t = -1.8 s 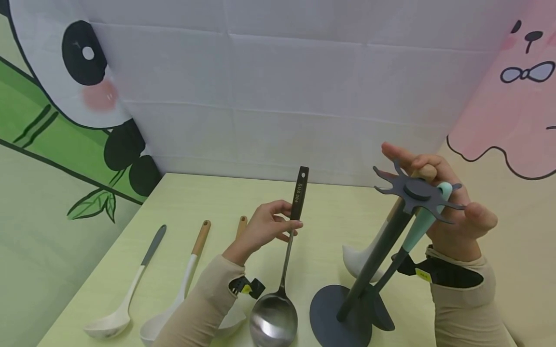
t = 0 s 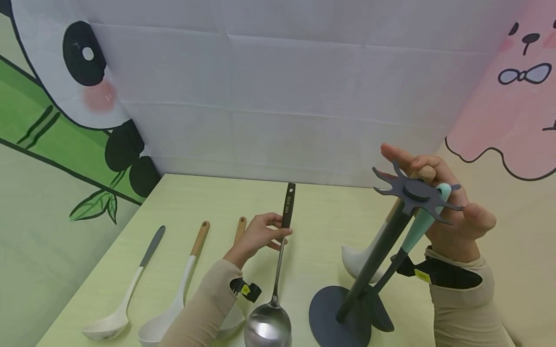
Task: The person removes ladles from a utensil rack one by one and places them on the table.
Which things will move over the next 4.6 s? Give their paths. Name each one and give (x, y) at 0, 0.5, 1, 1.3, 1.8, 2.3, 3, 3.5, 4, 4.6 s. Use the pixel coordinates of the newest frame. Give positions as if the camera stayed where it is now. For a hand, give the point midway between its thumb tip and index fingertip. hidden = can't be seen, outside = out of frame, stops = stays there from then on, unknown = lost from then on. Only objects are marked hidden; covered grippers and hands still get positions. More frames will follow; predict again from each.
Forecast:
steel ladle with black handle: (279, 267) (279, 268) (281, 271) (283, 271) (282, 273) (280, 275) stops
left hand: (282, 229) (281, 230) (280, 232) (281, 232) (280, 234) (278, 236) (276, 240) (273, 242) stops

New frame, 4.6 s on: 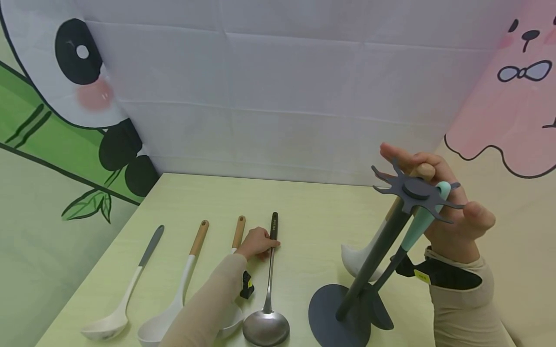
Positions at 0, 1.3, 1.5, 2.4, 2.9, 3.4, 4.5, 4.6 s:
steel ladle with black handle: (270, 279) (271, 280) (269, 281) (292, 288) stops
left hand: (268, 244) (263, 245) (260, 243) (294, 201) (336, 190) (381, 176) (395, 181) (395, 181)
right hand: (425, 180) (440, 171) (441, 172) (450, 184) unknown

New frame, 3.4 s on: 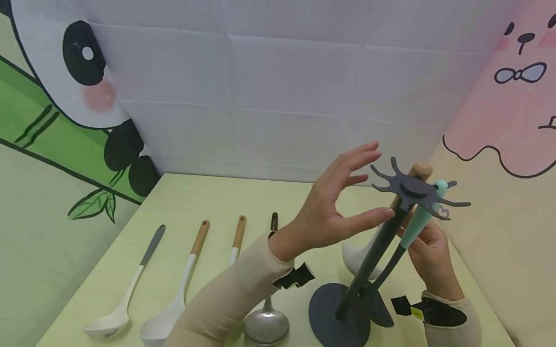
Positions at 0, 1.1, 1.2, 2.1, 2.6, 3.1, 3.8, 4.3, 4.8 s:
white ladle with wooden handle: (378, 233) (377, 232) (377, 232) (382, 228) (382, 227) (388, 223) (401, 218) (405, 220) (408, 219)
left hand: (372, 188) (386, 193) (385, 194) (386, 199) stops

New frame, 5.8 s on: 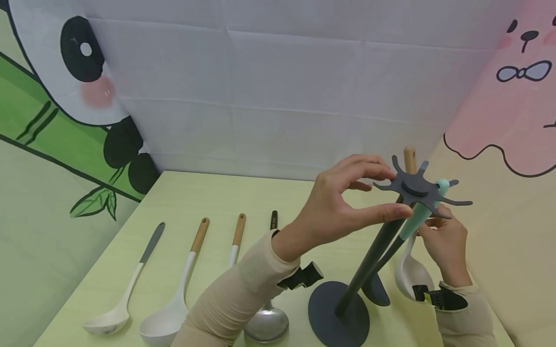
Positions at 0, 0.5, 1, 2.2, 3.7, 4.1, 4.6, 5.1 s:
white ladle with wooden handle: (411, 237) (409, 245) (407, 253) (406, 251) (400, 264) stops
left hand: (388, 198) (387, 197) (386, 198) (392, 179) stops
right hand: (406, 211) (402, 218) (395, 229) (390, 237) (385, 251) stops

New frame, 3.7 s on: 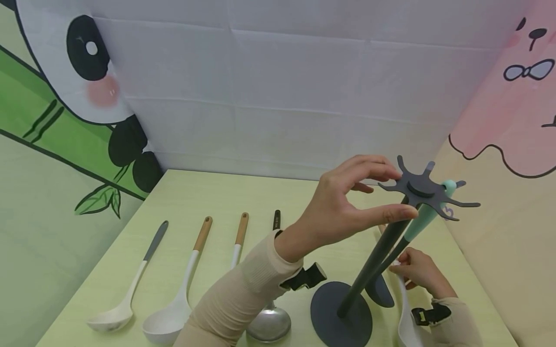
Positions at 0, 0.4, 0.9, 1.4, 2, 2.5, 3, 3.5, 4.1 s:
right hand: (386, 265) (385, 267) (384, 268) (383, 267) (381, 268) (381, 269) (380, 257) (381, 243) (407, 231)

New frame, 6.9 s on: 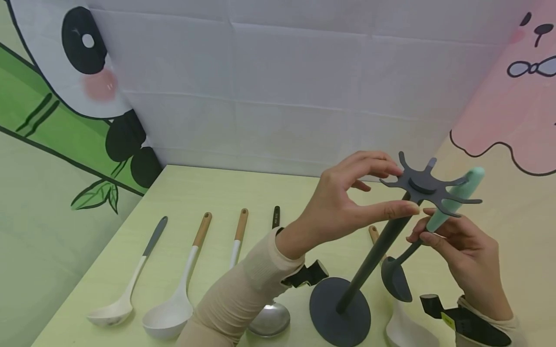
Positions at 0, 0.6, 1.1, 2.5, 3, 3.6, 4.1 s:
dark ladle with mint handle: (425, 236) (429, 231) (436, 226) (446, 229) (442, 239) (441, 249) (440, 248)
left hand: (392, 194) (395, 195) (395, 197) (396, 198) (395, 199) (396, 198) (400, 186)
right hand: (413, 222) (418, 216) (426, 211) (430, 210) (429, 216) (428, 224) (425, 222)

